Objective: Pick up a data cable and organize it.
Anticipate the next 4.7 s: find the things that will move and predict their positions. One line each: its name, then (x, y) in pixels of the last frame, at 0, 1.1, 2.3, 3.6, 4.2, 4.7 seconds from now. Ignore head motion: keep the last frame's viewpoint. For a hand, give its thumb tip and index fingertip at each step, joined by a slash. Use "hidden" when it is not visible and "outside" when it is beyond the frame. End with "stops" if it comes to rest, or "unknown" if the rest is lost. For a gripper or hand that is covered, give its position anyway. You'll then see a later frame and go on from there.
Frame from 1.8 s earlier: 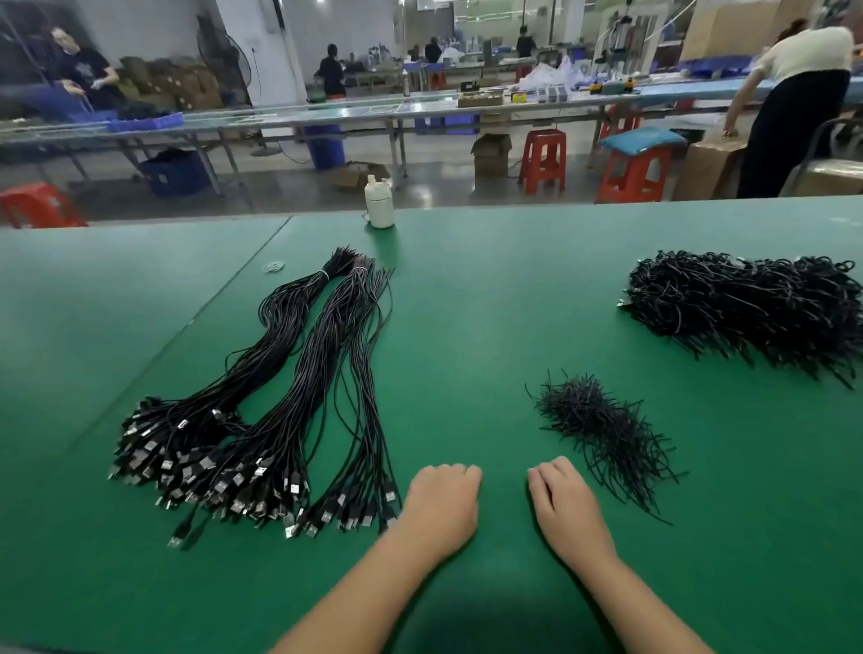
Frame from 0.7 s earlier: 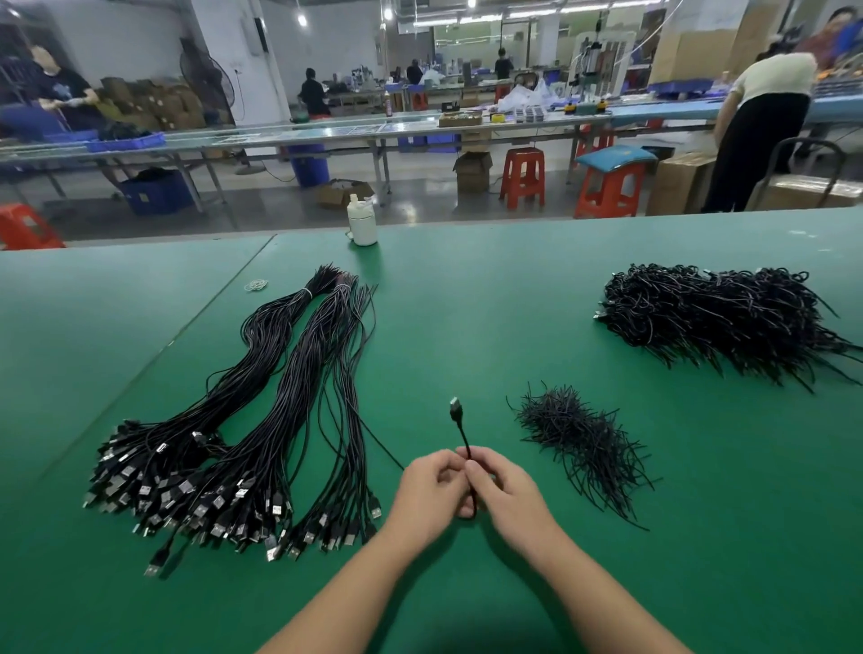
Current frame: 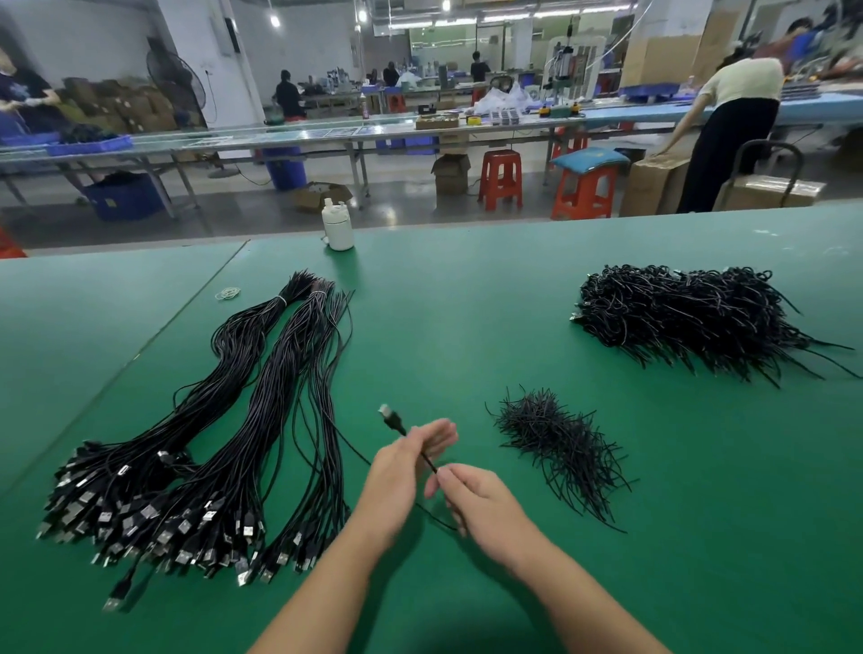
black USB data cable: (438, 492) (418, 464) (438, 450) (463, 469) (506, 451) (504, 452)
left hand: (416, 429)/(449, 425) (387, 422)/(419, 420) (430, 426)/(454, 436) (474, 466)/(469, 479) (482, 423)/(486, 403) (475, 435)/(476, 442)
right hand: (437, 470)/(428, 497) (450, 492)/(465, 528) (456, 443)/(458, 466) (472, 489)/(467, 483) (510, 465)/(512, 489) (508, 466)/(512, 489)

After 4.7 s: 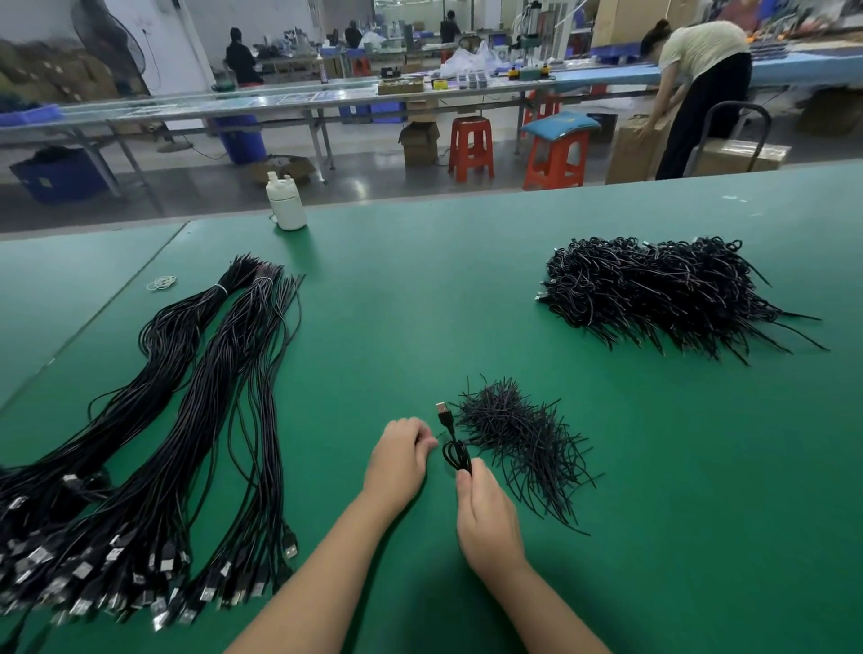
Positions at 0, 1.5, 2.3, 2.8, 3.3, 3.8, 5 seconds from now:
black USB data cable: (457, 456) (419, 496) (415, 511) (401, 476) (414, 520) (403, 493) (417, 502)
left hand: (430, 436)/(430, 444) (426, 475)/(429, 478) (416, 489)/(420, 493) (385, 472)/(386, 470) (411, 508)/(410, 513) (400, 475)/(401, 482) (403, 467)/(406, 477)
right hand: (462, 471)/(466, 498) (428, 499)/(439, 509) (426, 528)/(432, 527) (445, 510)/(432, 473) (430, 520)/(420, 487) (415, 486)/(409, 480) (426, 469)/(415, 465)

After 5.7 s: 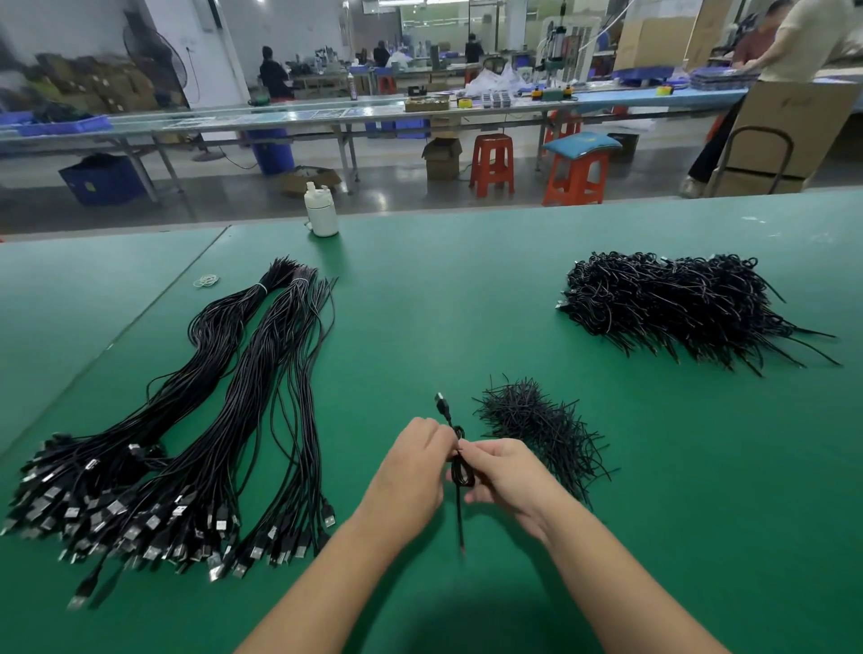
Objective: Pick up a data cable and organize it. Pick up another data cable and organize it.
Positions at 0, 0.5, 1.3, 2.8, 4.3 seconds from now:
black USB data cable: (460, 464) (558, 433) (664, 446) stops
left hand: (434, 457)/(447, 454) (417, 455)/(419, 438) (342, 462)/(351, 462) (440, 428)/(474, 426) (430, 468)/(451, 498)
right hand: (455, 445)/(444, 461) (552, 415)/(547, 424) (524, 430)/(513, 420) (448, 440)/(439, 468) (439, 452)/(449, 483)

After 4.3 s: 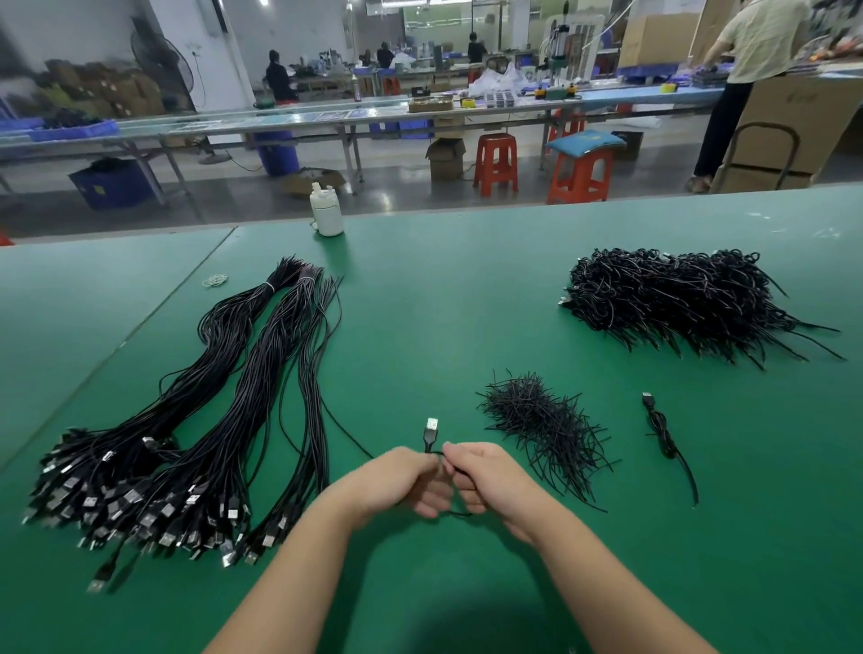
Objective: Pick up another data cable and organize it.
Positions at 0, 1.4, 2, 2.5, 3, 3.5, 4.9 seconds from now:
black USB data cable: (438, 472) (432, 460) (428, 458) (443, 466) (439, 475) (447, 477) (542, 457)
left hand: (434, 458)/(455, 487) (436, 461)/(446, 488) (430, 422)/(446, 438) (462, 435)/(473, 468) (458, 438)/(469, 470) (456, 437)/(468, 467) (486, 449)/(497, 438)
right hand: (443, 442)/(453, 472) (460, 432)/(457, 453) (430, 479)/(427, 458) (429, 498)/(459, 436) (434, 506)/(441, 475) (435, 498)/(443, 455) (536, 469)/(528, 473)

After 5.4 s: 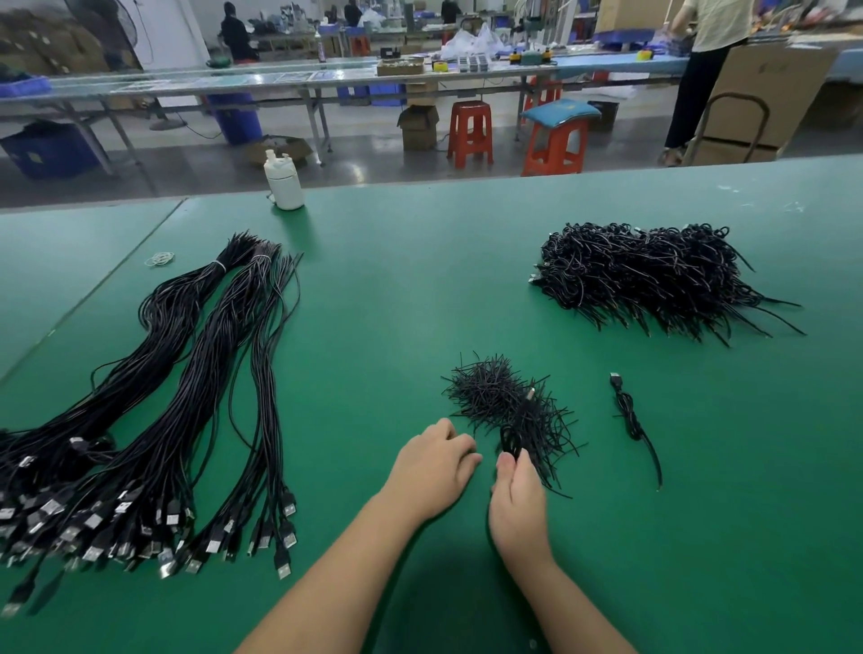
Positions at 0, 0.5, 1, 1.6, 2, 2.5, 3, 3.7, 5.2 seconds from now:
black USB data cable: (511, 444) (474, 453) (445, 460) (444, 453) (435, 468) (432, 473) (429, 482) (424, 466) (442, 458)
black twist tie: hidden (430, 457) (458, 442) (460, 452) (440, 455) hidden hidden hidden hidden
left hand: (480, 451)/(472, 448) (412, 455)/(406, 457) (438, 459)/(445, 466) (429, 471)/(432, 471) (424, 448)/(431, 456) (434, 452)/(426, 471) (418, 476)/(428, 482) (420, 463)/(416, 460) (427, 446)/(426, 448)
right hand: (505, 455)/(495, 471) (479, 463)/(483, 485) (447, 472)/(440, 476) (447, 461)/(444, 487) (424, 469)/(435, 500) (428, 479)/(440, 488) (424, 486)/(438, 488) (438, 463)/(422, 442) (437, 428)/(439, 422)

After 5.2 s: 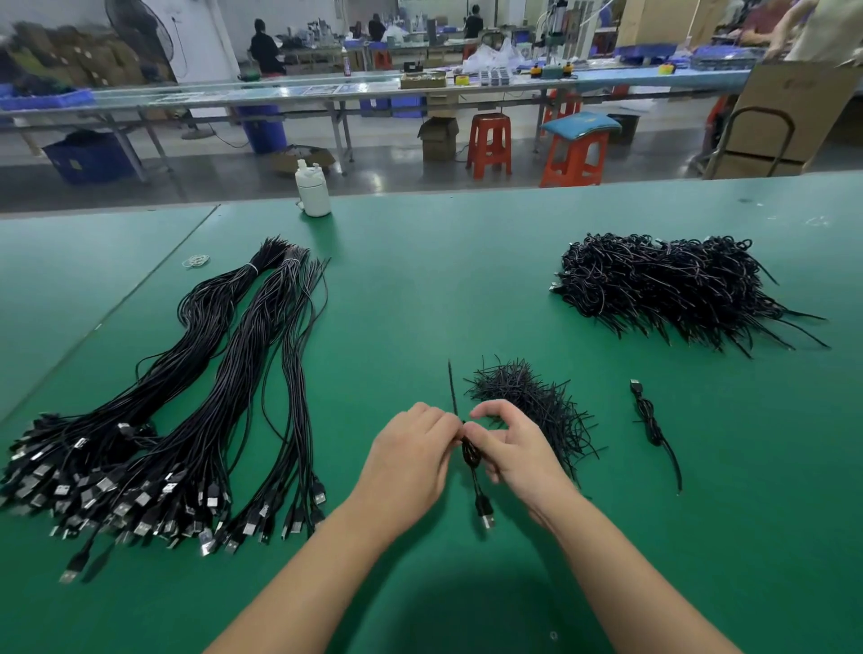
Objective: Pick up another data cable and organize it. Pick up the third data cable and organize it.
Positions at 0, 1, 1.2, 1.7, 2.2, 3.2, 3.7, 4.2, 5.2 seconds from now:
black USB data cable: (471, 450) (491, 450) (564, 425) (632, 403) (636, 421) stops
black USB data cable: hidden hidden hidden hidden hidden hidden (403, 423) (378, 453) (429, 476)
left hand: (456, 439)/(454, 441) (467, 441)/(473, 433) (424, 457)/(424, 437) (408, 454)/(409, 447) (400, 458)/(404, 449) (306, 425)/(299, 412) (406, 411)/(395, 415) (443, 453)/(427, 462) (434, 412)/(471, 418)
right hand: (465, 423)/(466, 418) (487, 433)/(477, 451) (561, 402)/(562, 420) (626, 403)/(652, 416) (457, 465)/(462, 462) (462, 453)/(466, 463) (464, 455)/(465, 456) (470, 454)/(468, 458) (437, 448)/(435, 471)

